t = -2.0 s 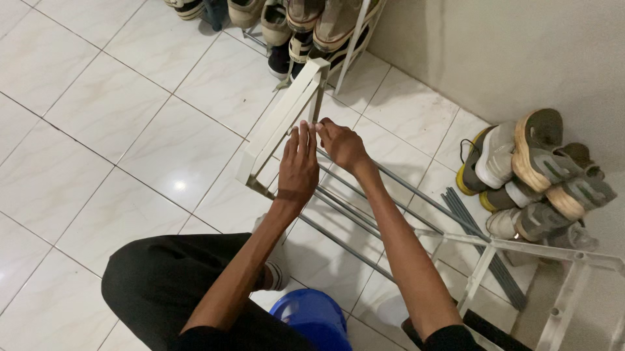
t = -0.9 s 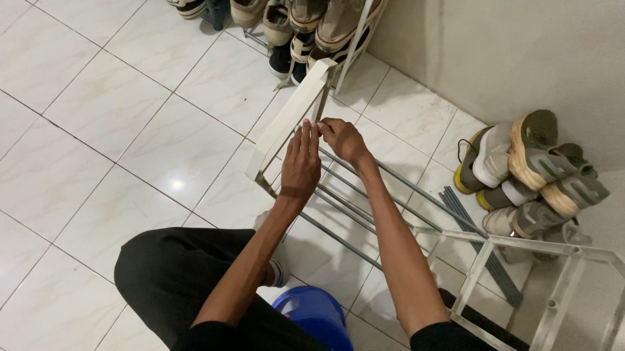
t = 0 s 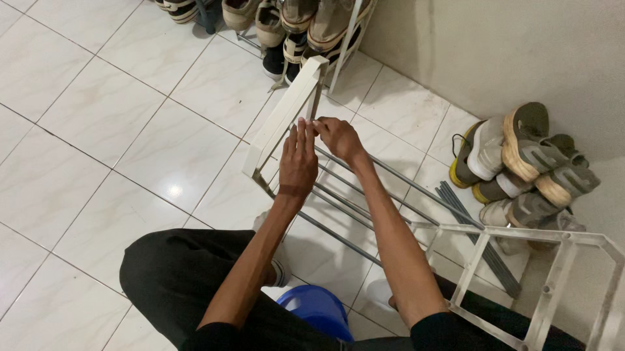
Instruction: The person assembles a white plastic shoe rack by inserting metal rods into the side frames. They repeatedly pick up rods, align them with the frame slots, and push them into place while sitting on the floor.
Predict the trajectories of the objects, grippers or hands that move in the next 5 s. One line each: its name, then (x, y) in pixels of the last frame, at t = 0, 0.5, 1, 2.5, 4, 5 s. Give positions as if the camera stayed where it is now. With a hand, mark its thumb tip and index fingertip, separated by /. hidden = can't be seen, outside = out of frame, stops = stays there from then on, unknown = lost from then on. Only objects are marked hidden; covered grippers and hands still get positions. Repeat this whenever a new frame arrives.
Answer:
white plastic shoe rack with metal rods: (369, 216) (369, 216) (369, 215) (380, 222) (365, 199) (375, 199)
gray metal rod: (401, 177) (402, 176) (401, 175) (401, 177) (378, 154) (373, 153)
left hand: (305, 151)/(306, 123) (306, 149)/(307, 122) (303, 153)/(306, 122) (329, 153)/(335, 130) (436, 185)/(446, 175) (465, 187)/(462, 183)
right hand: (314, 122)/(314, 130) (315, 122)/(314, 132) (314, 121)/(320, 130) (344, 148)/(351, 149) (452, 207)/(483, 196) (445, 208)/(480, 193)

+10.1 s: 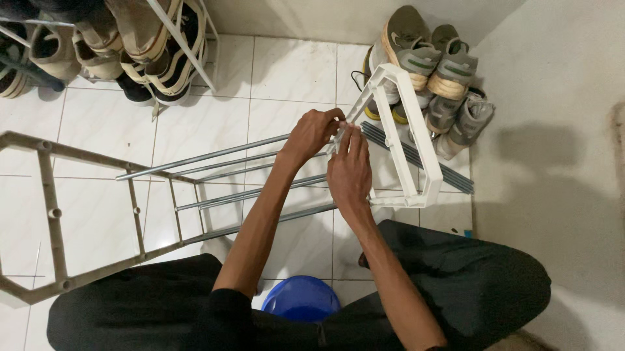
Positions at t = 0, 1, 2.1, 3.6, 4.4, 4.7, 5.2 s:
white plastic shoe rack with metal rods: (256, 192) (270, 186) (245, 182) (241, 162) stops
gray metal rod: (231, 150) (209, 159) (198, 170) (294, 162) (416, 166) (464, 160) (457, 145)
left hand: (340, 125)/(340, 121) (318, 126)/(317, 122) (307, 139)/(312, 133) (367, 162)/(365, 154) (455, 170)/(461, 160) (472, 166)/(477, 158) (463, 150)/(467, 147)
right hand: (336, 155)/(351, 125) (339, 154)/(359, 123) (344, 131)/(343, 99) (411, 161)/(406, 147) (498, 171)/(487, 155) (543, 177)/(535, 165) (518, 174)/(513, 160)

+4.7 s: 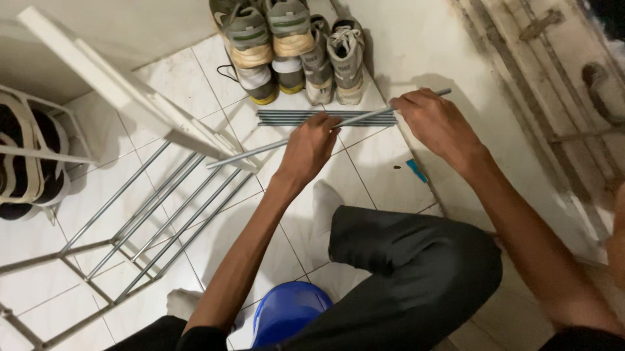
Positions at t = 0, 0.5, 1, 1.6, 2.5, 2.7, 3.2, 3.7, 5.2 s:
gray metal rod: (330, 128) (336, 107) (304, 115) (302, 127) hidden hidden hidden hidden hidden
left hand: (338, 131)/(340, 120) (342, 110)/(345, 105) (297, 123)/(302, 114) (288, 137)/(291, 127) (296, 124)/(297, 103) (282, 129)/(283, 105) (238, 186)/(220, 156) (134, 263)/(98, 245) (83, 278)/(48, 279)
right hand: (407, 111)/(396, 102) (404, 109)/(394, 97) (351, 125)/(346, 115) (339, 130)/(334, 122) (314, 118)/(313, 109) (298, 115)/(299, 107) (234, 157)/(232, 150) (130, 250)/(134, 235) (87, 266)/(66, 255)

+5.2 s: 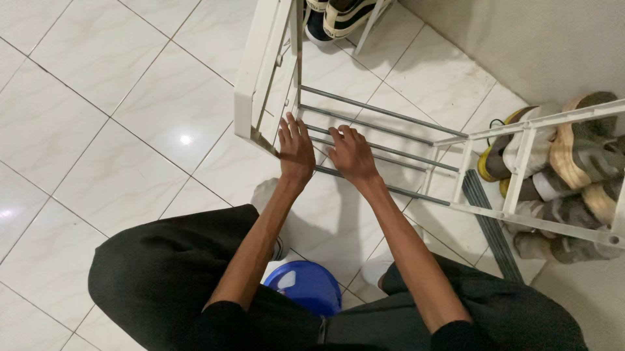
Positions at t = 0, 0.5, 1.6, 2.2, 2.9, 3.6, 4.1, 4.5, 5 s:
white plastic shoe rack with metal rods: (381, 148) (381, 148) (402, 116) (403, 116) (408, 116) stops
left hand: (303, 145)/(295, 120) (322, 134)/(313, 109) (311, 128)/(310, 116) (309, 132)/(309, 119) (310, 133)/(308, 121) (310, 132)/(309, 121) (309, 134)/(308, 122) (311, 133)/(311, 121) (310, 133)/(312, 125)
right hand: (329, 150)/(332, 130) (332, 160)/(333, 151) (321, 135)/(322, 126) (326, 135)/(319, 131) (322, 133)/(318, 135) (325, 139)/(316, 138) stops

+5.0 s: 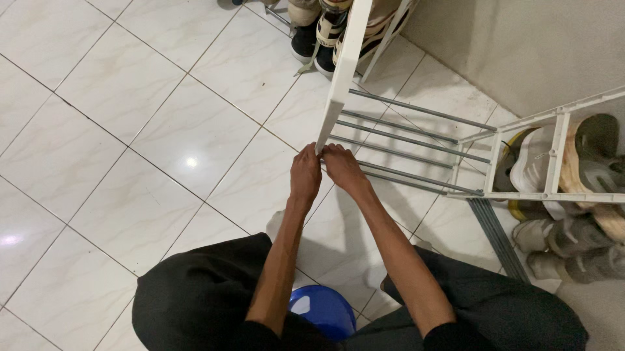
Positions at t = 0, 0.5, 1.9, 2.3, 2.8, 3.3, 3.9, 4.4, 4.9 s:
left hand: (316, 157)/(318, 149) (315, 156)/(319, 149) (316, 156)/(317, 146) (314, 159)/(317, 146) (315, 157)/(316, 146) (316, 157)/(315, 145) (318, 152)/(310, 140) (316, 150)/(308, 141) (317, 153)/(313, 145)
right hand: (331, 162)/(324, 158) (330, 158)/(324, 158) (327, 156)/(326, 157) (328, 158)/(325, 160) (328, 159)/(323, 160) (325, 157)/(324, 157) stops

